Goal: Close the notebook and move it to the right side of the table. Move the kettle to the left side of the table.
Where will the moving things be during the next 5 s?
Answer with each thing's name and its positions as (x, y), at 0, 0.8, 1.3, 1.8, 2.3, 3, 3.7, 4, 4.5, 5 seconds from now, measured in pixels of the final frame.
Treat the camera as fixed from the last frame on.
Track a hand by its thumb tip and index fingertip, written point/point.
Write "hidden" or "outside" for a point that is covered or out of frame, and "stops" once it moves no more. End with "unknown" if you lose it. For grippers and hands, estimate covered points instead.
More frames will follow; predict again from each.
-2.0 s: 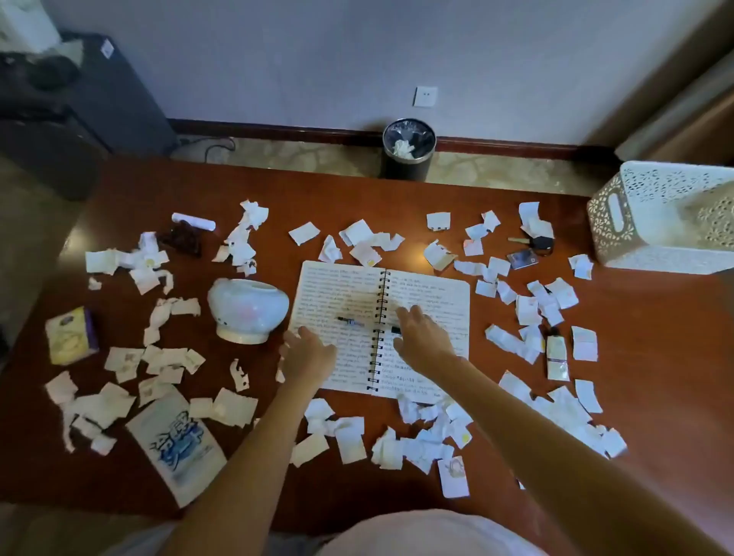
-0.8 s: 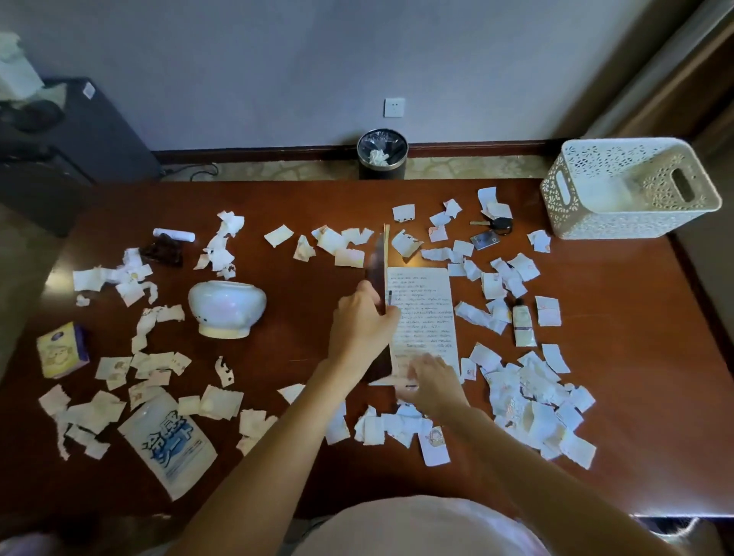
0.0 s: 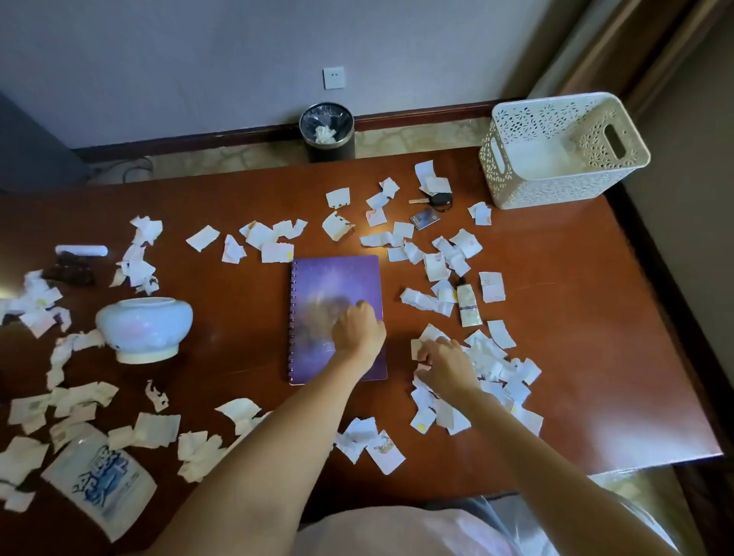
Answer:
purple spiral notebook: (336, 319) (340, 332) (335, 328) (480, 303) (544, 303) (538, 307) (570, 293) stops
pale blue ceramic mug: (145, 328) (145, 328) (145, 328) (145, 328) (145, 328) (145, 328) (145, 328) (145, 328) (154, 327) (160, 331)
left hand: (368, 317)/(362, 315) (313, 340)/(298, 343) (302, 349)/(296, 333) (481, 323)/(473, 300) (561, 315)/(540, 310) (555, 324)/(530, 312) (349, 324)/(342, 317) (178, 341)/(170, 326) (133, 347)/(147, 288) (157, 332)/(125, 294)
right hand: (419, 361)/(419, 350) (365, 348)/(375, 325) (369, 347)/(371, 333) (559, 334)/(544, 312) (643, 320)/(622, 302) (627, 315)/(621, 300) (421, 319)/(410, 307) (245, 352)/(241, 338) (181, 344)/(189, 317) (229, 356)/(235, 333)

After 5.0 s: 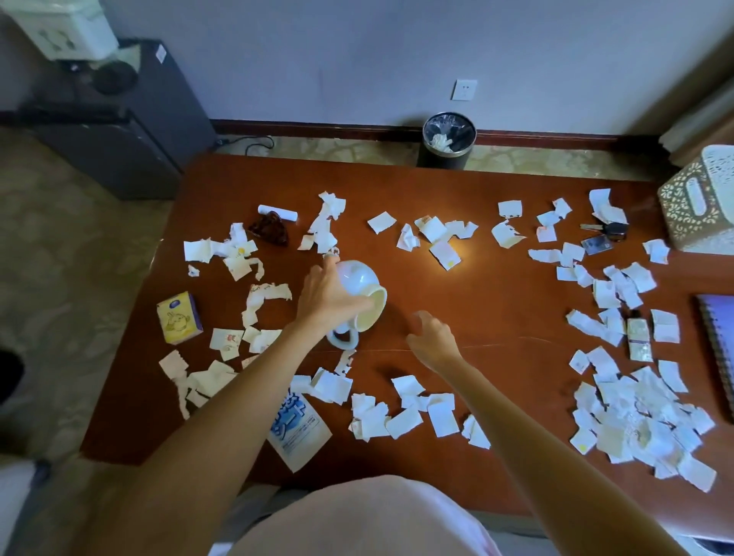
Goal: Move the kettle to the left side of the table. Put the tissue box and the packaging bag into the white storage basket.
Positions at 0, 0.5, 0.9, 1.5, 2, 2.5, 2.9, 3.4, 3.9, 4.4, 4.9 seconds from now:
pale blue ceramic mug: (356, 298) (250, 292) (109, 305) (168, 289) (181, 293) (172, 284) stops
white packaging bag with blue print: (295, 425) (295, 425) (295, 425) (295, 425) (295, 425) (295, 425) (295, 425) (282, 409) (286, 359) (305, 292) (323, 308)
yellow tissue pack: (179, 318) (179, 318) (179, 318) (179, 318) (179, 318) (179, 318) (179, 318) (179, 318) (179, 318) (248, 288) (263, 291)
left hand: (368, 299)/(339, 259) (218, 283)/(211, 284) (67, 303)/(80, 297) (133, 286)/(139, 283) (152, 295)/(153, 291) (153, 283)/(142, 282) (219, 377)/(216, 387) (267, 401)/(271, 400) (263, 350)/(271, 349) (259, 294)/(236, 284) (254, 286)/(242, 275)
right hand: (412, 335)/(411, 315) (281, 306)/(285, 311) (148, 298)/(151, 303) (200, 286)/(203, 291) (218, 287)/(224, 288) (230, 293)/(246, 277) (288, 387)/(298, 377) (303, 402)/(309, 384) (304, 354)/(305, 367) (316, 288)/(320, 292) (342, 302)/(350, 286)

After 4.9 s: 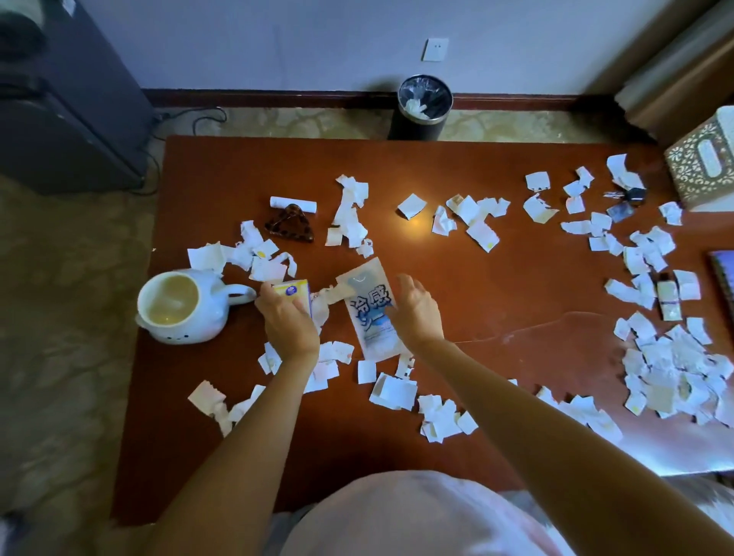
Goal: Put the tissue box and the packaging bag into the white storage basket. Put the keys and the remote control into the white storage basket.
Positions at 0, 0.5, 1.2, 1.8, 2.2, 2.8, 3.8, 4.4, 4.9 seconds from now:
white packaging bag with blue print: (372, 310) (363, 316) (601, 253) outside outside outside stops
yellow tissue pack: (294, 298) (308, 304) (459, 234) outside outside (716, 181) outside stops
left hand: (290, 295)/(270, 284) (316, 298)/(290, 298) (467, 217)/(446, 211) outside outside (719, 164)/(704, 149) outside (646, 208)/(633, 209) (637, 223)/(617, 201)
right hand: (393, 301)/(396, 282) (359, 320)/(385, 305) (579, 254)/(569, 244) outside outside outside/(728, 183) outside (668, 210)/(644, 200) (665, 204)/(650, 202)

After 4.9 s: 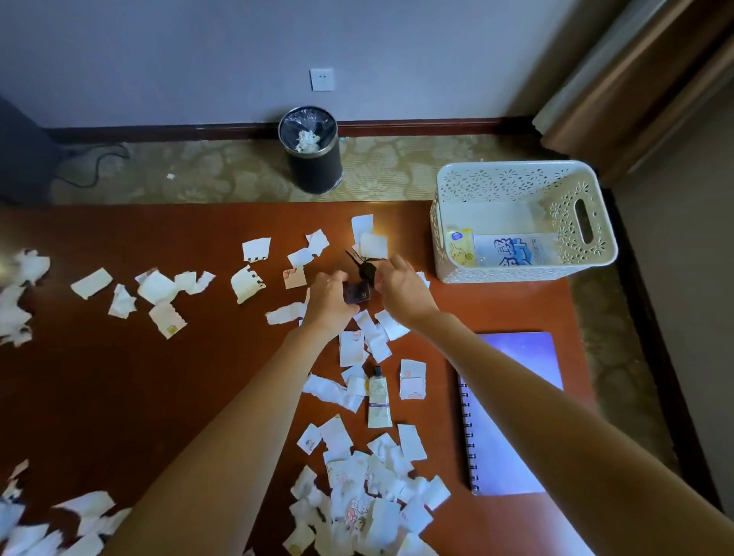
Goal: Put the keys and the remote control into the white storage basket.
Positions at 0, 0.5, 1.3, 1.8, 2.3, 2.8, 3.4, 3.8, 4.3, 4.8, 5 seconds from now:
keys with black fob and tag: (362, 281) (371, 314) (361, 410) (377, 420) (396, 421) (443, 400) (502, 307) (537, 211) (484, 245) (493, 247) (493, 247)
small cream tube with black cap: (378, 399) (378, 399) (378, 399) (378, 399) (378, 393) (378, 386) (432, 295) (487, 196) (465, 206) (482, 214) (496, 229)
left hand: (356, 301)/(345, 272) (388, 322)/(383, 306) unknown
right hand: (388, 279)/(380, 274) (373, 291)/(366, 298) (365, 438)/(351, 426) (393, 406)/(393, 397) (400, 425)/(390, 410) (443, 407)/(443, 388) (499, 312)/(494, 297) (532, 213)/(526, 211) (481, 239)/(487, 238) (495, 242)/(488, 241) (497, 252)/(515, 253)

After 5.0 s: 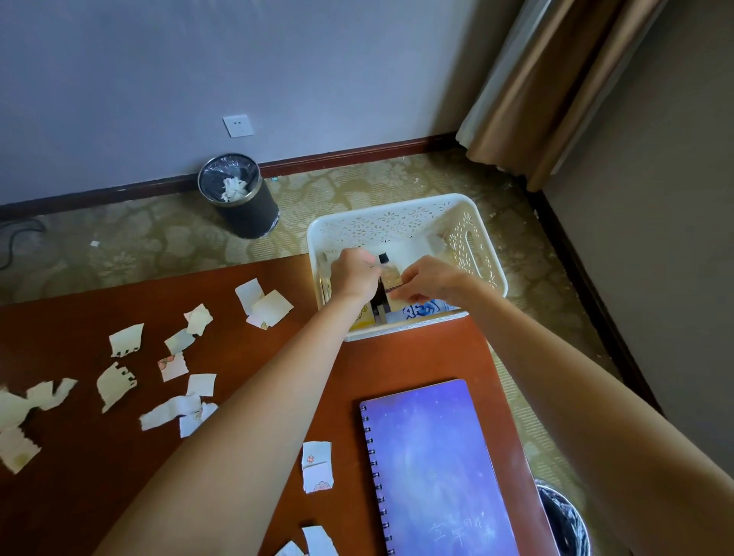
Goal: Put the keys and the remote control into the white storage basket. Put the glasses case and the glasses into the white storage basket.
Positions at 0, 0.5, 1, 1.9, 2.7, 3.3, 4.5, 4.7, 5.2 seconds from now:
small cream tube with black cap: (389, 274) (397, 294) hidden hidden hidden hidden hidden (395, 302) (395, 302)
brown tortoiseshell hair claw: outside outside outside outside outside outside (296, 345) (374, 274) (386, 263)
white lip balm stick: outside outside outside outside outside outside (356, 365) (437, 280) (418, 302)
left hand: (371, 271)/(383, 271) (349, 286)/(372, 284) (302, 287)/(322, 267) outside outside outside (273, 334)/(259, 302) (349, 265)/(354, 232) (364, 257)/(375, 242)
right hand: (395, 298)/(409, 299) (399, 304)/(417, 304) (390, 287)/(383, 269) outside outside outside (356, 340)/(370, 379) (429, 263)/(434, 260) (410, 289)/(420, 290)

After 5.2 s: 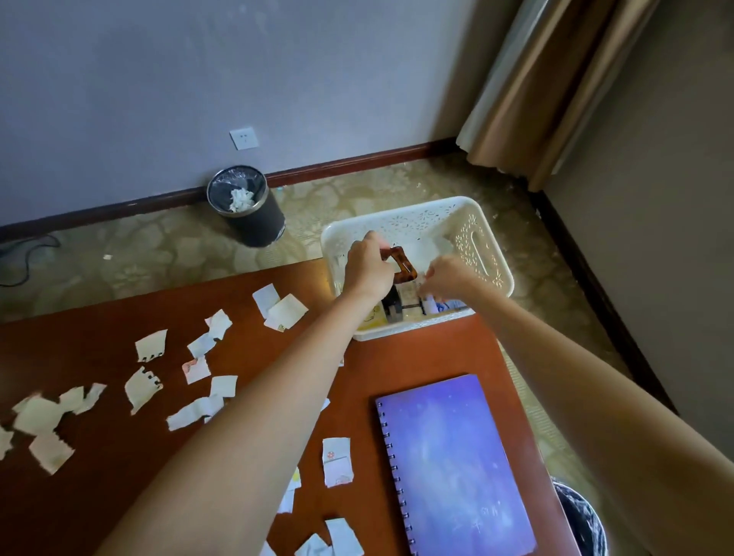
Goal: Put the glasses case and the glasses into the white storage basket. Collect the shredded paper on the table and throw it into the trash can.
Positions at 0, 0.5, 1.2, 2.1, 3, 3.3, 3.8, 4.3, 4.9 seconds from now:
brown tortoiseshell hair claw: (397, 265) (403, 267) (449, 294) hidden (428, 390) hidden hidden hidden hidden
pile of torn paper scraps: (321, 543) (321, 543) (321, 543) (321, 543) outside (272, 504) (274, 508) (275, 476) (273, 488)
left hand: (376, 260)/(385, 246) (385, 263)/(397, 253) (403, 283)/(411, 267) (381, 279)/(386, 257) outside outside outside outside outside
right hand: (420, 290)/(429, 291) (426, 276)/(423, 251) (457, 276)/(451, 270) (457, 279)/(445, 259) outside outside/(293, 540) outside outside/(309, 545) outside/(303, 531)

